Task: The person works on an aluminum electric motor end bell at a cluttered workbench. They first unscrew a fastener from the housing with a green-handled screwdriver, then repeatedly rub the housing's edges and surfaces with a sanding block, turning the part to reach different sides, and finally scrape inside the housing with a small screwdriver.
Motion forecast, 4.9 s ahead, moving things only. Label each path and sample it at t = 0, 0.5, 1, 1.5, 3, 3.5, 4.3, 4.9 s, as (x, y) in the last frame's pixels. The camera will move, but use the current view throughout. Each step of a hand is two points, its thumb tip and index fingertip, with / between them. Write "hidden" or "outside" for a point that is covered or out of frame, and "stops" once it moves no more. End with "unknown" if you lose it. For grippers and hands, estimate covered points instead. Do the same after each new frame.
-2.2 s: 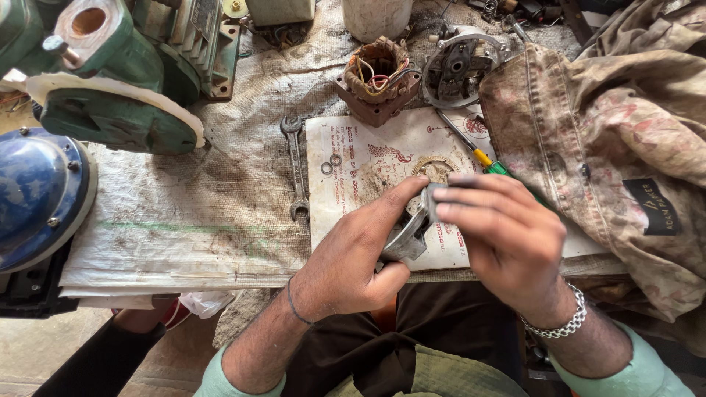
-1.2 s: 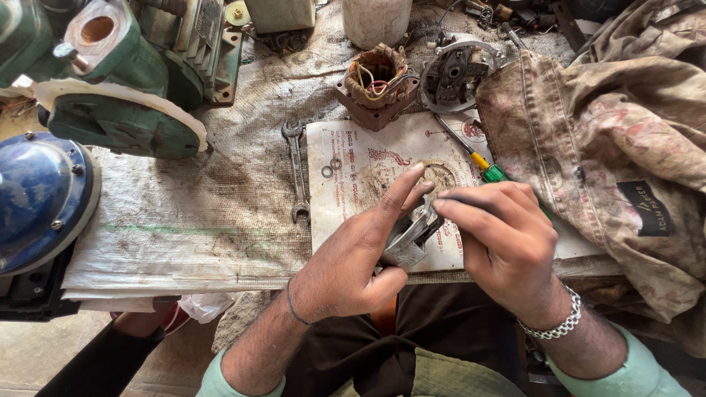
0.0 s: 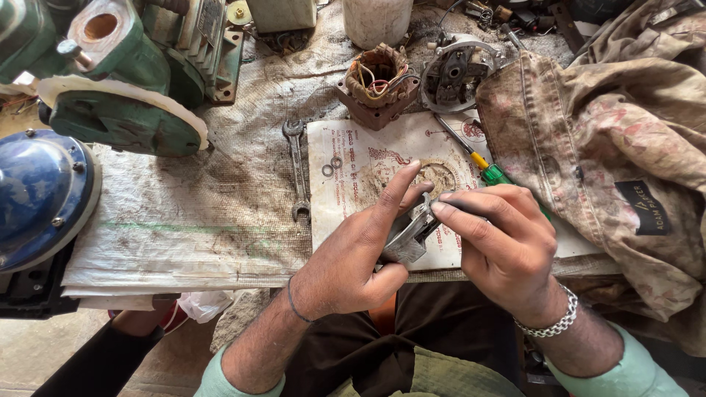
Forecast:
dark folded sandpaper pad: (463, 210) (460, 221) (450, 237) (444, 231) (453, 200) (457, 207) (464, 196) (463, 198)
right hand: (460, 216)/(441, 204) (460, 229)/(435, 218) (453, 253)/(434, 253) (450, 255)/(422, 246) (459, 208)/(444, 203) (460, 213)/(440, 210) (460, 207)/(448, 200) (458, 211)/(446, 205)

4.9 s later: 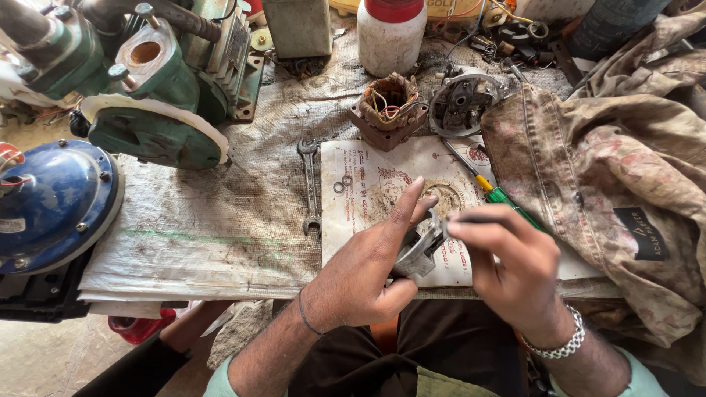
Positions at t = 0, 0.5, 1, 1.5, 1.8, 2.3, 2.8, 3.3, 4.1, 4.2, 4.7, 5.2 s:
aluminum motor end bell: (421, 247) (415, 247) (417, 243) (410, 240) (408, 239) (408, 239) (407, 240) (408, 239) (400, 239) (398, 239) (391, 237) (387, 238)
dark folded sandpaper pad: (468, 218) (455, 223) (469, 230) (472, 216) (469, 220) (450, 224) (452, 223) (454, 220) (638, 159) (646, 167) hidden hidden
stained beige garment: (608, 184) (608, 184) (608, 184) (608, 184) (608, 184) (608, 184) (608, 184) (608, 184) (643, 132) (646, 126) outside outside
left hand: (395, 285)/(412, 172) (391, 284)/(406, 171) (392, 283)/(406, 171) (405, 277)/(413, 183) (409, 271)/(414, 187) (438, 279)/(414, 187) (424, 267)/(416, 190) (432, 264)/(413, 186) (425, 264)/(407, 189) (422, 264)/(404, 190) (414, 263)/(400, 188) (412, 262)/(397, 188)
right hand: (463, 230)/(451, 224) (459, 225)/(453, 212) (465, 231)/(461, 220) (459, 218)/(472, 203) (456, 221)/(469, 207) (453, 233)/(450, 226) (449, 242)/(438, 237) (464, 231)/(449, 218) (632, 169)/(649, 153) (634, 175)/(656, 158) (471, 320)/(460, 312) (505, 275)/(491, 261)

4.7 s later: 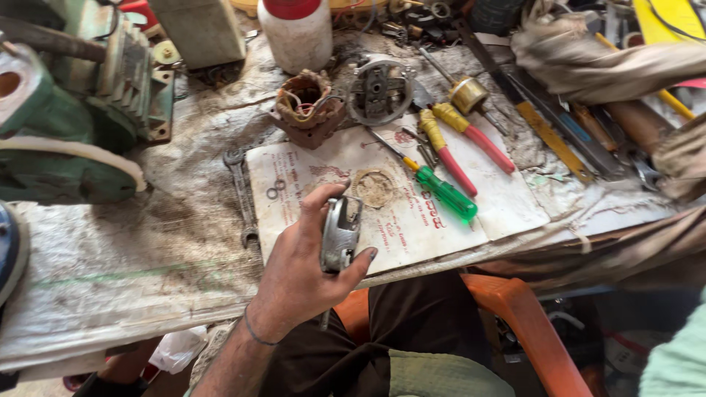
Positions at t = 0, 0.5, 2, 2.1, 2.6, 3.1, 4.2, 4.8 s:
aluminum motor end bell: (341, 233) (337, 234) (355, 239) (351, 238) (352, 238) (355, 238) (369, 245) (368, 247)
stained beige garment: (634, 72) (637, 51) (571, 43) (571, 43) (571, 43) (571, 43) hidden hidden
orange-handled screwdriver: (590, 124) (590, 124) (590, 124) (590, 124) (554, 158) (515, 195) (464, 247) (456, 261)
left hand: (368, 253)/(340, 183) (367, 252)/(337, 183) (373, 261)/(356, 195) (375, 257)/(355, 190) (376, 257)/(354, 192) (379, 255)/(358, 191) (385, 270)/(367, 197) (382, 266)/(368, 200)
right hand: (442, 294)/(432, 289) (461, 245)/(448, 235) (428, 188)/(429, 147) (484, 146)/(487, 119) (581, 136)/(595, 126) (527, 187)/(523, 169) (426, 242)/(423, 231) (417, 247)/(411, 234)

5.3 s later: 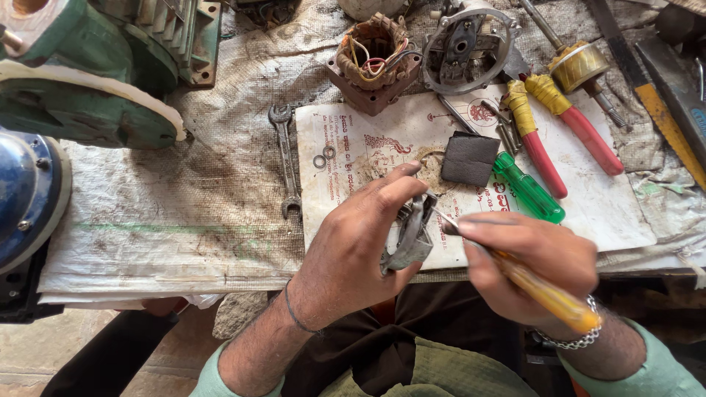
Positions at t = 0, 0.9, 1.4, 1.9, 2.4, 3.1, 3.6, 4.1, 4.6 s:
aluminum motor end bell: (410, 234) (392, 224) (392, 223) (390, 221) (393, 223) stops
orange-handled screwdriver: (521, 276) (512, 283) (497, 278) (502, 278) (509, 270) (522, 265) (516, 268) (518, 262) (509, 281)
left hand: (417, 249)/(421, 183) (411, 249)/(405, 173) (412, 245)/(409, 169) (409, 246)/(407, 169) (410, 246)/(411, 174) (412, 251)/(413, 178) (414, 250)/(415, 175) (414, 251)/(417, 179) (410, 250)/(411, 177)
right hand: (475, 243)/(471, 228) (459, 249)/(468, 235) (450, 256)/(455, 237) (454, 255)/(457, 236) (458, 241)/(463, 228) (471, 237)/(468, 223) (463, 234)/(466, 218) (463, 232)/(466, 219) (458, 246)/(456, 234)

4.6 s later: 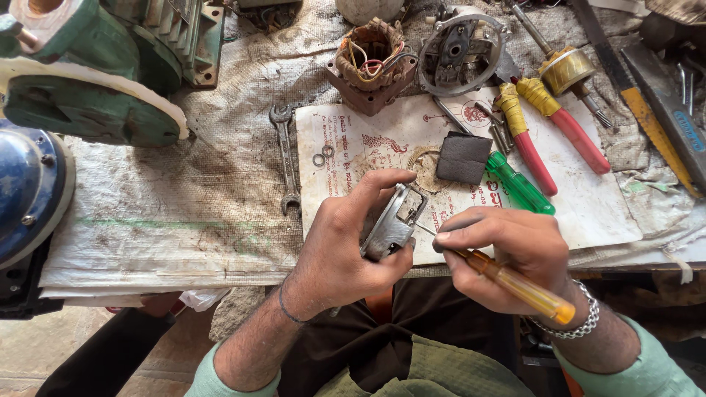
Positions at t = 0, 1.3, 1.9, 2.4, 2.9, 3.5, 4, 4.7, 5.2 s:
aluminum motor end bell: (394, 224) (391, 208) (393, 213) (397, 213) (396, 212) (400, 208) (381, 204) (370, 195) (368, 198)
orange-handled screwdriver: (502, 276) (486, 280) (489, 279) (490, 285) (494, 290) (492, 285) (477, 292) (480, 264) (487, 252)
left hand: (407, 248)/(407, 176) (384, 187)/(393, 154) (384, 234)/(398, 160) (391, 242)/(405, 165) (390, 240)/(403, 165) (391, 199)/(380, 160) (420, 221)/(365, 164) (396, 205)/(357, 136) (394, 206)/(370, 158)
right hand: (453, 244)/(451, 231) (439, 259)/(435, 242) (440, 263)/(438, 246) (439, 266)/(441, 252) (442, 274)/(438, 263) (438, 264)/(435, 252) (429, 274)/(428, 259) (438, 247)/(444, 227) (444, 237)/(448, 221)

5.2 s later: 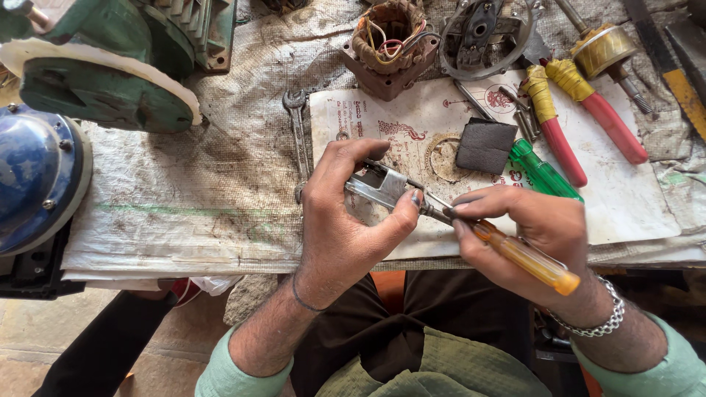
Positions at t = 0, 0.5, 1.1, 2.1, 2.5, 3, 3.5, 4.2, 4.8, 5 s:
orange-handled screwdriver: (505, 245) (503, 251) (513, 251) (511, 243) (509, 244) (510, 241) (510, 243) (505, 239) (522, 258) (506, 251)
left hand: (409, 196)/(386, 146) (408, 197)/(387, 144) (406, 198)/(386, 148) (409, 199)/(386, 149) (408, 198)/(387, 148) (409, 198)/(386, 148) (410, 199)/(387, 148) (410, 198)/(387, 149) (416, 197)/(388, 141) (426, 191)/(380, 129)
right hand: (460, 229)/(466, 212) (458, 230)/(465, 216) (461, 230)/(470, 215) (462, 229)/(466, 216) (461, 230)/(464, 216) (463, 227)/(468, 213) (461, 230)/(467, 217) (464, 225)/(468, 212) (466, 233)/(476, 223) (459, 230)/(469, 219)

